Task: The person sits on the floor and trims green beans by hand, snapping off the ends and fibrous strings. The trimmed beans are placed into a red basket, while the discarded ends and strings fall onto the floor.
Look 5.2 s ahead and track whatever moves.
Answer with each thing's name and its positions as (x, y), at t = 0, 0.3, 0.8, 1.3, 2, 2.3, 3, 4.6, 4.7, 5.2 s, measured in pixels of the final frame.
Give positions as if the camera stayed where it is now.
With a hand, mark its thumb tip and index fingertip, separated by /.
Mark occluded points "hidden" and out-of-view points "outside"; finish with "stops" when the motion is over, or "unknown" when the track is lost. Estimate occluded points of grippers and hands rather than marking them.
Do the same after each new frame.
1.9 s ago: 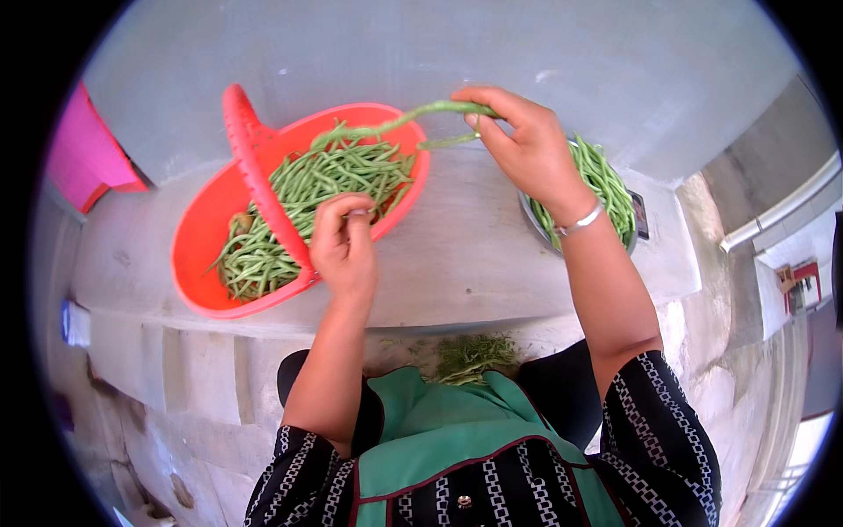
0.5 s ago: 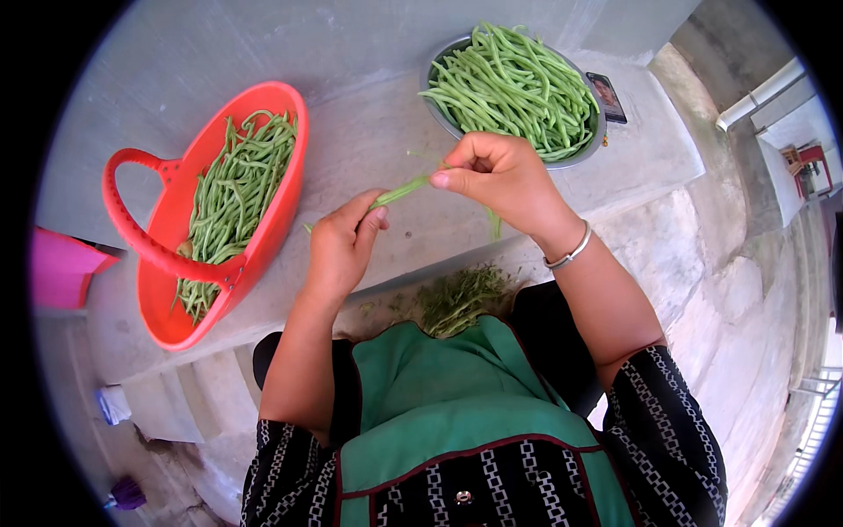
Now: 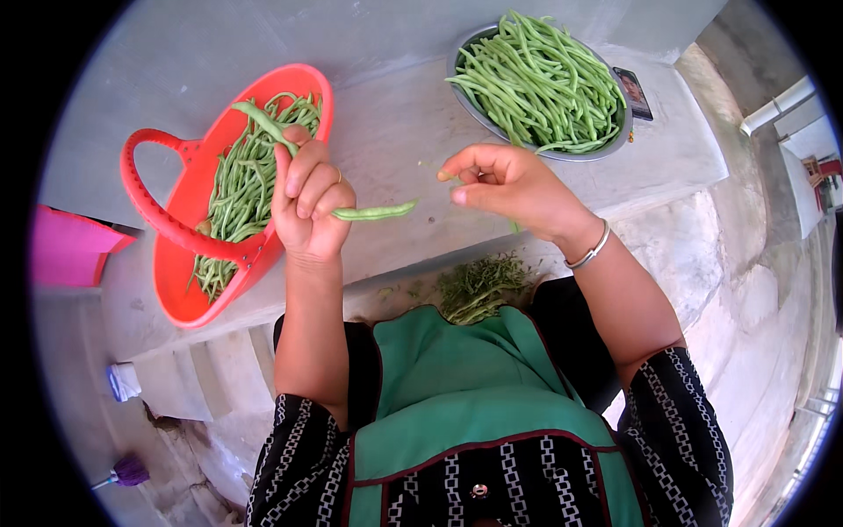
long green bean: (316, 184) (317, 189) (380, 187) (412, 203) (411, 199) (334, 173) (354, 189) (415, 170) stops
curved green bean: (515, 225) (488, 260) (501, 239) (435, 193) (452, 247) (387, 204) (401, 244) (441, 153) (437, 147) (437, 147)
left hand: (278, 146)/(289, 130) (279, 145)/(288, 130) (413, 198)/(419, 182) (434, 214)/(436, 211) (430, 209)/(444, 213) (341, 160)/(367, 164) (351, 170)/(379, 182) (404, 135)/(403, 134) (354, 132)/(357, 121) (270, 178)/(254, 171)
right hand: (451, 187)/(444, 177) (424, 215)/(416, 203) (472, 133)/(463, 148) (471, 163)/(466, 162) (445, 171)/(436, 177) (475, 234)/(463, 230) (452, 169)/(460, 166) (463, 248)/(460, 248) (412, 218)/(408, 217) (272, 168)/(272, 156)

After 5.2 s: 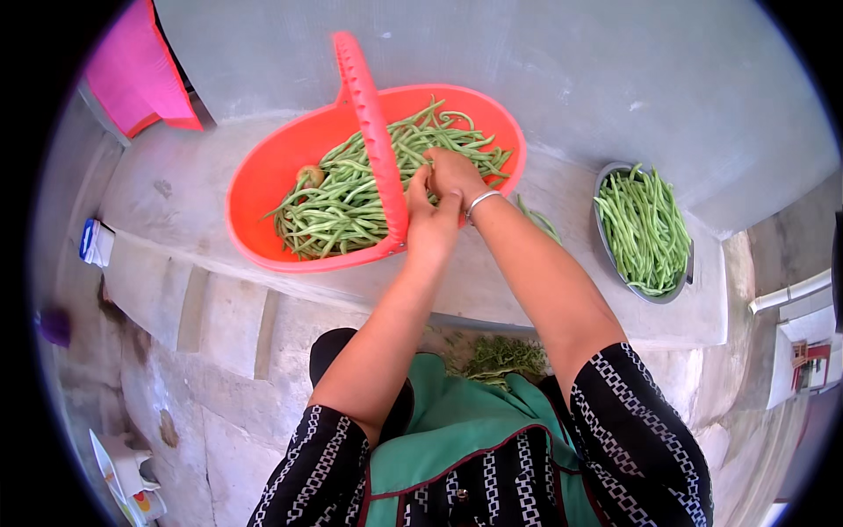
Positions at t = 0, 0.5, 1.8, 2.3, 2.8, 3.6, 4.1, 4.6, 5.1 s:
long green bean: hidden hidden (566, 212) (543, 223) (562, 240) (555, 236) hidden hidden hidden
handful of green beans: hidden hidden hidden hidden hidden hidden hidden (342, 93) (502, 197)
left hand: (450, 189)/(426, 168) (352, 176)/(367, 174) (526, 201)/(525, 195) (533, 214)/(530, 215) (547, 221)/(539, 222) (542, 236)/(546, 223) (351, 189)/(366, 173) (351, 83)/(346, 71) (512, 168)/(514, 161)
right hand: (428, 173)/(430, 162) (388, 189)/(401, 170) (606, 264)/(593, 265) (583, 289)/(580, 283) (612, 254)/(611, 242) (581, 245)/(579, 235) (532, 257)/(529, 244) (555, 257)/(554, 247) (589, 256)/(581, 241)

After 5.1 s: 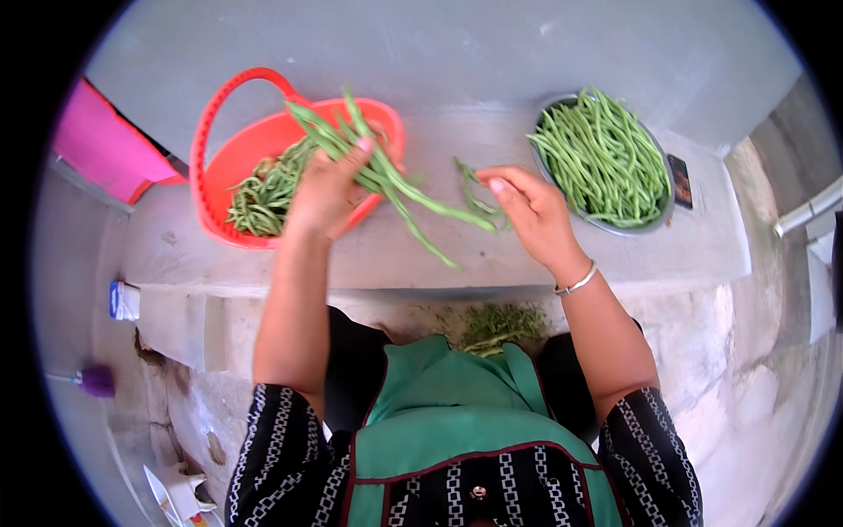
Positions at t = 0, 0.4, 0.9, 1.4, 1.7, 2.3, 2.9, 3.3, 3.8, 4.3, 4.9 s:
handful of green beans: (369, 165) (460, 202) (473, 217) (456, 225) (462, 228) (463, 236) (474, 242) (473, 240) (479, 248) (471, 239) (478, 273)
left hand: (363, 137)/(375, 128) (447, 171)/(460, 166) (477, 200)/(499, 193) (465, 212)/(481, 234) (467, 216)/(482, 241) (478, 239)/(470, 253) (485, 251)/(480, 263) (479, 249)/(466, 243) (494, 255)/(483, 271) (470, 250)/(454, 246) (500, 249)/(499, 262)
right hand: (488, 194)/(482, 182) (492, 247)/(489, 242) (481, 256)/(477, 250) (554, 192)/(546, 171) (547, 196)/(542, 183) (551, 195)/(543, 192) (516, 222)/(508, 222) (514, 221)/(508, 221) (527, 204)/(530, 205) (496, 240)/(496, 234) (483, 224)/(495, 223)

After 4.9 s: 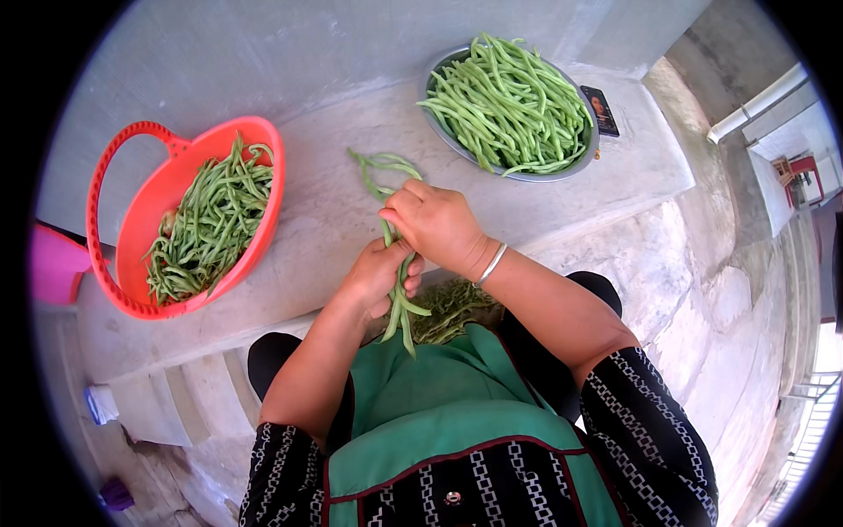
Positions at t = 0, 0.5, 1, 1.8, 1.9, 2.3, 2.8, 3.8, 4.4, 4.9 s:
handful of green beans: (398, 270) (318, 199) (321, 198) (347, 212) (343, 211) (335, 196) (354, 212) (306, 211) (330, 214) (384, 180)
left hand: (415, 236)/(417, 251) (306, 179)/(317, 173) (316, 177)/(324, 172) (323, 183)/(339, 182) (314, 182)/(330, 180) (301, 175)/(315, 166) (312, 178)/(328, 173) (274, 177)/(288, 167) (310, 174)/(325, 170) (376, 163)/(374, 165)
right hand: (388, 216)/(400, 210) (413, 264)/(409, 254) (391, 230)/(395, 216) (379, 231)/(377, 223) (387, 210)/(385, 203) (388, 230)/(382, 224) (388, 238)/(383, 243) (401, 240)/(398, 265) (393, 258)/(391, 269) (416, 268)/(412, 266)

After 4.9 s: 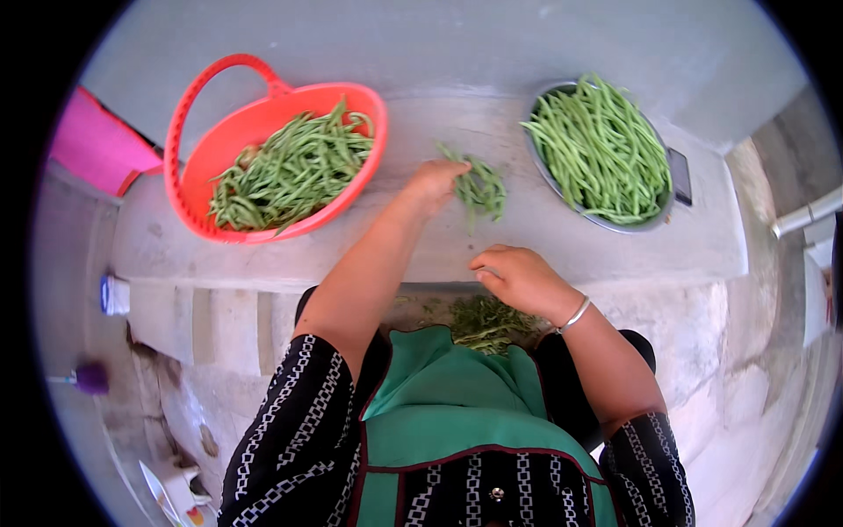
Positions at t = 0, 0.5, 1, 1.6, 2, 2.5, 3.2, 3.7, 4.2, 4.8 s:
pair of green beans: hidden hidden (274, 132) (334, 142) (431, 182) (507, 191) (459, 251) (451, 251) (454, 254) (459, 205)
left hand: (469, 166)/(465, 168) (308, 178)/(300, 166) (275, 140)/(272, 140) (280, 118)/(295, 117) (427, 172)/(441, 170) (455, 199)/(464, 202) (482, 219)/(495, 226) (482, 234)/(490, 246) (482, 236)/(488, 247) (451, 161)/(448, 157)
right hand: (483, 273)/(478, 270) (400, 257)/(396, 254) (415, 257)/(410, 252) (448, 211)/(451, 184) (479, 238)/(477, 213) (525, 185)/(524, 170) (503, 213)/(496, 206) (512, 218)/(506, 223) (519, 205)/(515, 201) (495, 254)/(492, 251)

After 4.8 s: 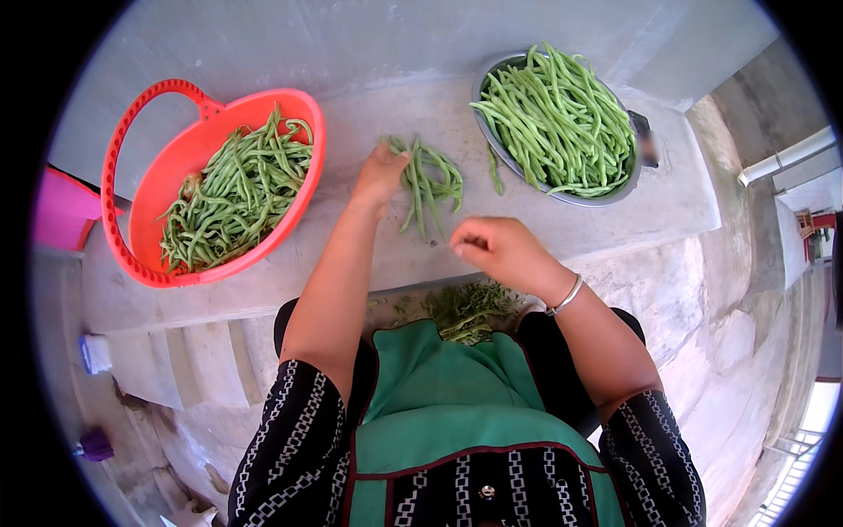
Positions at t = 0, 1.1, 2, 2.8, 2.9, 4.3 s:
pair of green beans: (416, 198) (430, 209) (430, 209) (430, 209) (430, 209) hidden
hooked green bean: hidden (230, 181) (400, 171) (429, 187) (424, 193) hidden
left hand: (402, 153)/(398, 149) (220, 205)/(209, 182) (346, 158)/(360, 151) (407, 202)/(407, 186) (411, 205)/(412, 192) (215, 192)/(217, 180)
right hand: (461, 251)/(458, 247) (245, 172)/(256, 161) (495, 156)/(482, 155) (463, 205)/(470, 202) (461, 210)/(468, 206) (311, 176)/(317, 166)

